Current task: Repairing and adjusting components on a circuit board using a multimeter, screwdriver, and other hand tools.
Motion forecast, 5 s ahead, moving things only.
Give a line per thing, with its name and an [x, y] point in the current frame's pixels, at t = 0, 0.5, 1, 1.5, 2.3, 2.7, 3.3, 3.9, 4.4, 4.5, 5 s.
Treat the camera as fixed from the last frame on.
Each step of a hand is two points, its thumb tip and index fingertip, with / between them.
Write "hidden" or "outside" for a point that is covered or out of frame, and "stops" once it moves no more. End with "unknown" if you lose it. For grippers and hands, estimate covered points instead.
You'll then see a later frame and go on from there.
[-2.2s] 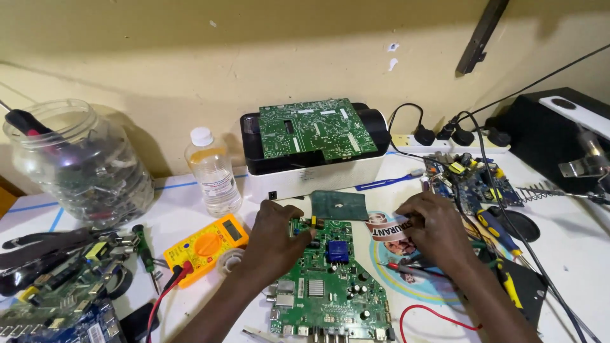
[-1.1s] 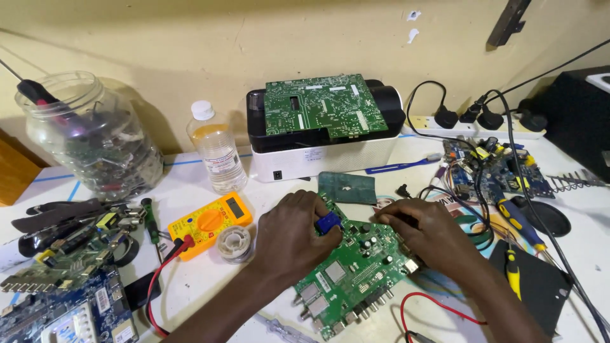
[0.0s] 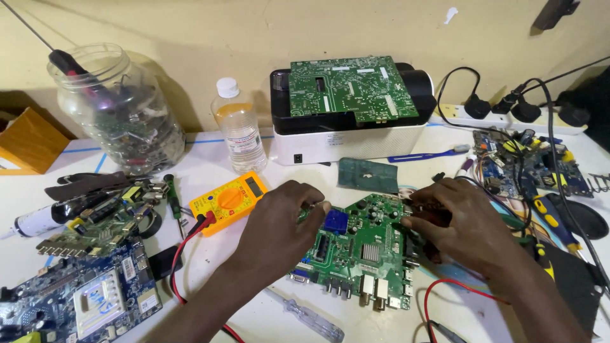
green circuit board with blue transformer: [357, 248] [351, 246] [353, 243] [354, 239] [355, 246] [336, 240] stops
red multimeter probe: [438, 248] [438, 248] [438, 248] [438, 248] [438, 248] [400, 258] [332, 183] [304, 166] [313, 174] [310, 173] [306, 172]
black multimeter probe: [450, 333] [450, 333] [450, 333] [450, 333] [450, 333] [474, 324] [501, 314] [375, 221] [374, 225] [372, 224] [366, 219]
left hand: [328, 207]/[323, 205] [310, 226]/[313, 198] [306, 227]/[309, 199] [304, 231]/[307, 204] [341, 227]/[348, 221] [411, 287]/[428, 240] [335, 181]/[353, 177] [305, 163]/[325, 157] [318, 171]/[337, 166] [317, 170]/[335, 166] [313, 169]/[329, 166]
right hand: [406, 219]/[412, 200] [398, 237]/[405, 219] [402, 224]/[406, 212] [400, 219]/[405, 215] [502, 290]/[486, 280] [412, 329]/[386, 301] [491, 321]/[497, 302] [362, 215]/[364, 214] [360, 220]/[362, 215] [357, 220]/[359, 215] [352, 222]/[350, 216]

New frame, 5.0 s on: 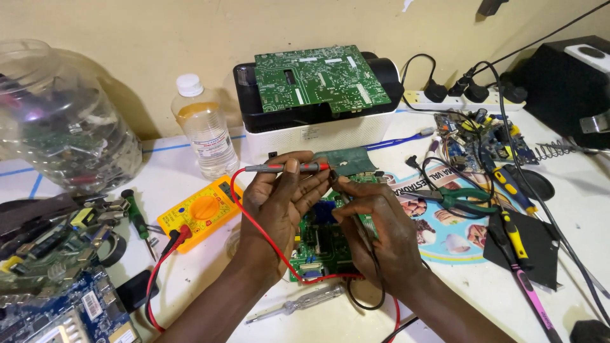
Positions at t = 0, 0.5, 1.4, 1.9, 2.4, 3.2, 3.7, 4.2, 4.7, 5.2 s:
green circuit board with blue transformer: [329, 236] [329, 236] [345, 228] [374, 205] [430, 201] [450, 184] [422, 187] [456, 163] [435, 176] [434, 185]
red multimeter probe: [290, 168] [290, 166] [265, 162] [282, 140] [391, 126] [399, 166] [367, 160] [367, 159] [355, 160] [362, 165]
black multimeter probe: [355, 210] [352, 204] [385, 223] [398, 203] [453, 187] [495, 169] [519, 159] [518, 166] [508, 201] [513, 195]
left hand: [295, 164]/[310, 159] [296, 163]/[311, 157] [271, 152]/[291, 155] [281, 131]/[313, 124] [426, 117]/[435, 107] [439, 156]/[452, 136] [410, 144]/[420, 130] [416, 145]/[418, 131] [399, 147]/[404, 138] [408, 154]/[415, 144]
right hand: [340, 214]/[338, 209] [339, 211]/[340, 197] [357, 241]/[350, 213] [412, 220]/[365, 179] [452, 228]/[412, 150] [519, 182]/[451, 142] [463, 175]/[473, 155] [586, 157]/[495, 139] [458, 176]/[474, 176] [459, 176]/[474, 172]

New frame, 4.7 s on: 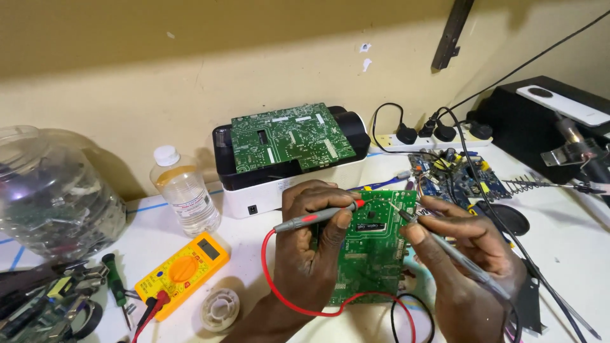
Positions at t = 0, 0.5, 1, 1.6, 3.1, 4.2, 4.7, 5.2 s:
green circuit board with blue transformer: [367, 246] [369, 252] [371, 255] [370, 256] [362, 251] [320, 266] [411, 228] [396, 232]
red multimeter probe: [319, 216] [326, 222] [326, 227] [327, 232] [304, 209] hidden hidden hidden
black multimeter probe: [456, 255] [461, 248] [466, 252] [461, 251] [478, 226] [351, 294] [488, 260] [467, 272]
left hand: [343, 213]/[350, 202] [352, 219]/[360, 208] [354, 221]/[359, 210] [356, 225]/[362, 213] [330, 208]/[339, 199] unknown
right hand: [410, 230]/[425, 230] [414, 229]/[426, 225] [421, 234]/[437, 230] [416, 237]/[434, 230] [445, 210]/[435, 184] [332, 306]/[331, 284] [428, 237]/[463, 227] [422, 250]/[467, 236]

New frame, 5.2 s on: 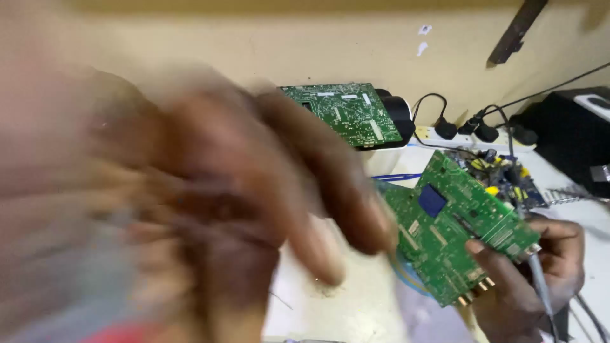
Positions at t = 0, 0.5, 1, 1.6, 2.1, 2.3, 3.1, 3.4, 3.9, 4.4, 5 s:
green circuit board with blue transformer: [453, 227] [474, 239] [461, 237] [354, 274] [350, 272] [348, 274] [373, 270] [371, 267] [365, 266] [363, 265] [351, 272]
red multimeter probe: hidden [376, 325] [383, 342] [270, 262] hidden hidden hidden hidden hidden hidden outside
black multimeter probe: [537, 276] [570, 287] [550, 293] [354, 306] [359, 317] [395, 324] [456, 312] stops
black power cord connector: [431, 203] [431, 203] [431, 203] [431, 203] [431, 203] [431, 203] [434, 208] hidden hidden hidden [409, 212]
dark green rectangular pad: [394, 203] [394, 203] [394, 203] [394, 203] [394, 203] [394, 203] [394, 203] [401, 204] [399, 203] [400, 205] [419, 195]
solder wire spool: [271, 276] [271, 276] [294, 312] [204, 288] stops
right hand: [482, 248]/[536, 241] [503, 248]/[555, 237] [482, 256]/[536, 247] [334, 333]/[350, 328] [344, 331]/[334, 326] outside/[348, 306] [443, 226]/[439, 217] [432, 208]/[427, 194] [490, 167]/[478, 153] [430, 208]/[417, 191] [419, 221]/[404, 208]

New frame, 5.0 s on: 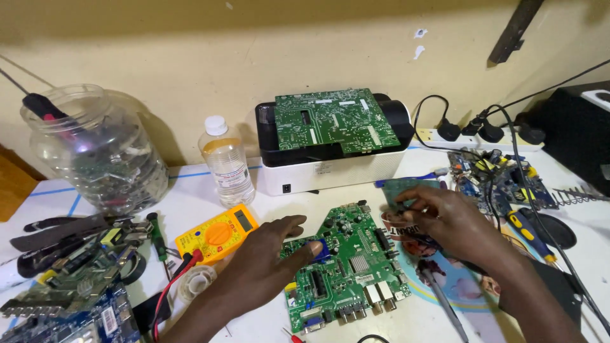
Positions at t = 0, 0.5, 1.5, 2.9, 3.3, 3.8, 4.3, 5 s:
green circuit board with blue transformer: [343, 267] [338, 265] [337, 261] [329, 263] stops
black power cord connector: [400, 208] [396, 249] [393, 231] [396, 233] [389, 232] stops
left hand: [320, 245]/[307, 218] [312, 260]/[303, 230] [342, 309]/[343, 261] [283, 257]/[283, 238] [282, 252]/[277, 234] [284, 251]/[284, 226] [284, 252]/[285, 232] [284, 253]/[283, 238]
right hand: [410, 216]/[395, 203] [403, 257]/[392, 251] [399, 231]/[388, 229] [405, 238]/[394, 233] [400, 232]/[384, 230] stops

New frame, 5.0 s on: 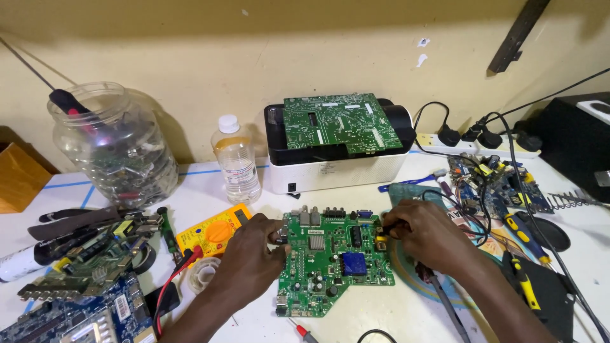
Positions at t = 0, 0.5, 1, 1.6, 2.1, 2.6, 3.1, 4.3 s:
left hand: [289, 248]/[287, 234] [289, 248]/[287, 229] [289, 247]/[288, 231] [287, 246]/[284, 227] [286, 246]/[286, 231] [286, 245]/[282, 223] stops

